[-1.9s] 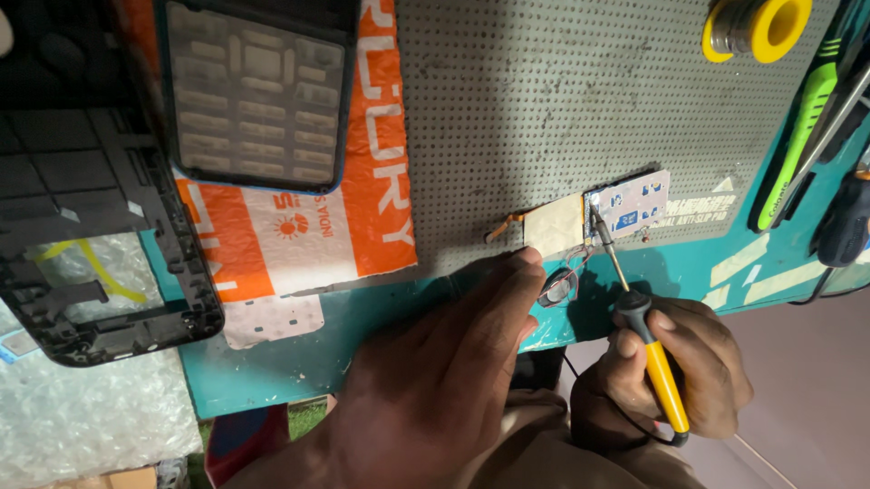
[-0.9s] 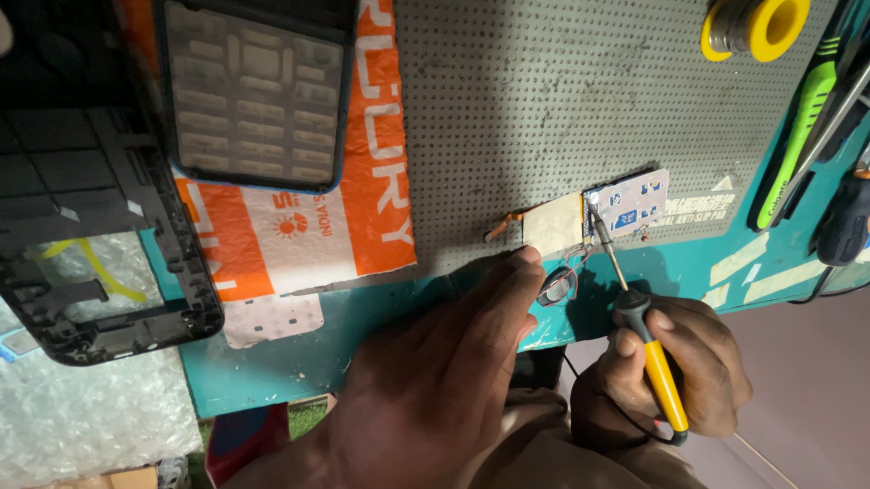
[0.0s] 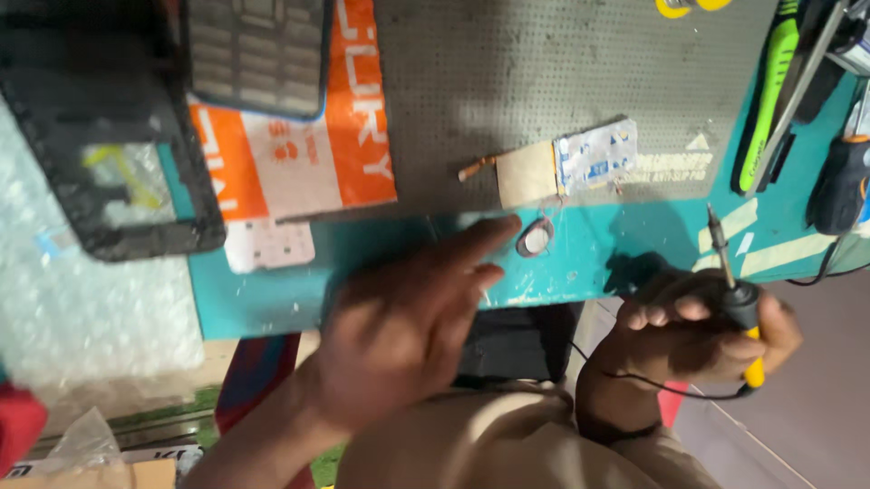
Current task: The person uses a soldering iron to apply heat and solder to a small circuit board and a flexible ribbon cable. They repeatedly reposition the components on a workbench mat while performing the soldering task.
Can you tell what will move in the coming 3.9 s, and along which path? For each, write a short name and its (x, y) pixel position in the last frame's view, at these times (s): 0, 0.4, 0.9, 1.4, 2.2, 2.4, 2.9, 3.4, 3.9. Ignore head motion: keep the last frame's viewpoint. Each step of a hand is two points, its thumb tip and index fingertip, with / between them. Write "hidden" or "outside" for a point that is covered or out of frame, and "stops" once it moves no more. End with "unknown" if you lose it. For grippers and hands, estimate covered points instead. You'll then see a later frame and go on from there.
yellow-handled soldering iron: (744, 315) (741, 328) (674, 305) (633, 313) (626, 305) (625, 304) (627, 299) (656, 313) (721, 337)
phone LCD screen with orange ribbon cable: hidden (472, 347) (528, 315) (537, 284) (536, 282) (535, 281) (537, 277) (538, 318) (470, 453)
left hand: (484, 275)/(498, 224) (510, 341)/(527, 295) (487, 301)/(580, 248) (524, 265)/(534, 214) (529, 255)/(533, 213) (524, 259)/(531, 212) (519, 260)/(537, 206) (516, 301)/(572, 250) (518, 472)/(552, 393)
right hand: (770, 351)/(708, 296) (730, 353)/(767, 315) (659, 302)/(691, 285) (628, 315)/(657, 302) (621, 295)/(648, 291) (622, 295)/(648, 290) (623, 294)/(649, 286) (655, 308)/(680, 296) (704, 344)/(726, 318)

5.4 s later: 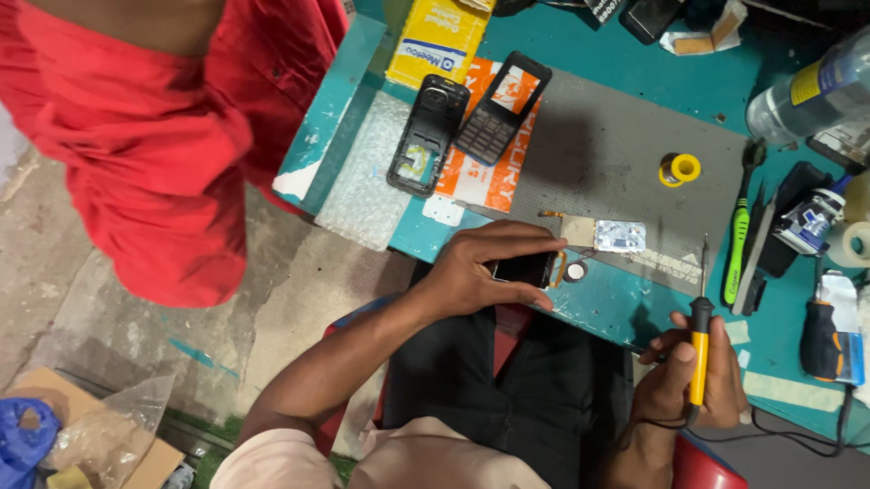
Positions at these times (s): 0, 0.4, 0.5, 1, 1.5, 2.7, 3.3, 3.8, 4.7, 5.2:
yellow-handled soldering iron: (700, 330) (705, 340) (707, 339) (692, 317) (697, 324) (686, 326) (681, 317) (694, 348) (651, 299) (647, 294)
phone LCD screen with orange ribbon cable: (526, 269) (532, 240) (537, 238) (567, 212) (582, 215) stops
left hand: (542, 306)/(558, 241) (547, 267)/(552, 211) (548, 265)/(556, 209) (574, 241)/(570, 196) stops
right hand: (692, 351)/(719, 320) (695, 360)/(725, 328) (697, 358)/(727, 326) (688, 339)/(717, 310) (691, 347)/(713, 327) (687, 347)/(712, 330) (682, 336)/(706, 319) (710, 339)/(685, 341) (650, 302)/(664, 295) (647, 296)/(662, 291)

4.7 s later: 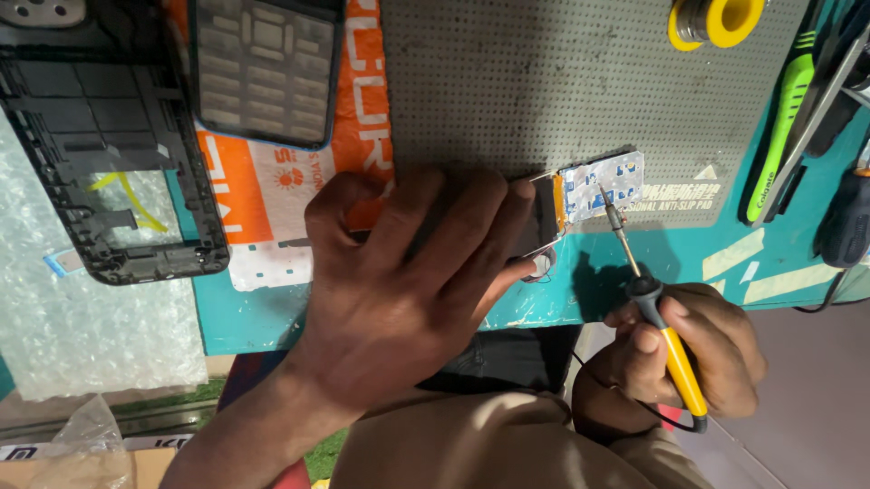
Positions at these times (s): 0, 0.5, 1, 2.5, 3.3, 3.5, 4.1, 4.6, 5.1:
yellow-handled soldering iron: (655, 315) (650, 305) (641, 296) stops
right hand: (655, 324)/(677, 303) (650, 314)/(673, 295) (640, 307)/(661, 284) stops

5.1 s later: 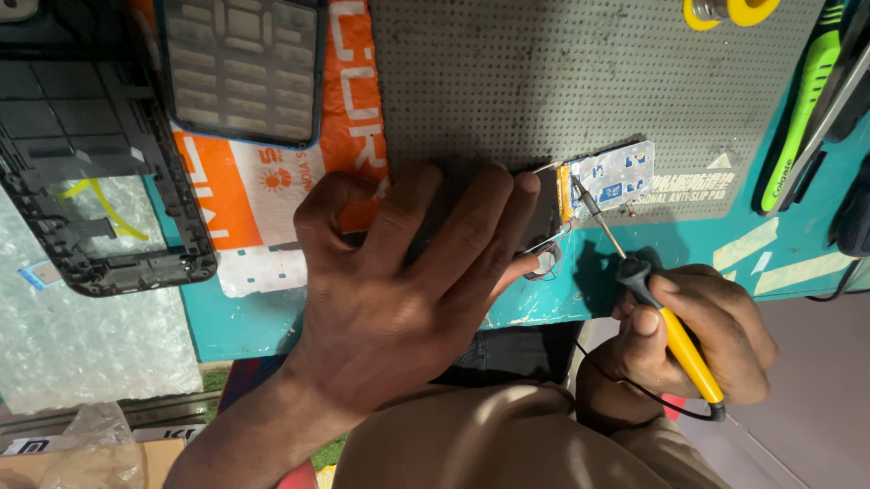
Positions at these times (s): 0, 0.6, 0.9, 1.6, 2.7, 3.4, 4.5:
yellow-handled soldering iron: (647, 293) (645, 290) (644, 290) (647, 289) (667, 306) (663, 302) (656, 292)
phone LCD screen with orange ribbon cable: (538, 213) (541, 212) (542, 211) (543, 210) (538, 189) (548, 161) (552, 163)
left hand: (535, 266)/(520, 175) (534, 267)/(519, 178) (534, 262)/(519, 176) (532, 261)/(518, 176) (521, 239)/(535, 177) (527, 220)/(523, 160) (521, 235)/(531, 166)
right hand: (647, 302)/(670, 281) (640, 299)/(669, 278) (639, 300)/(668, 276) (641, 298)/(669, 275) (670, 323)/(687, 290) (668, 316)/(682, 287) (660, 305)/(675, 276)

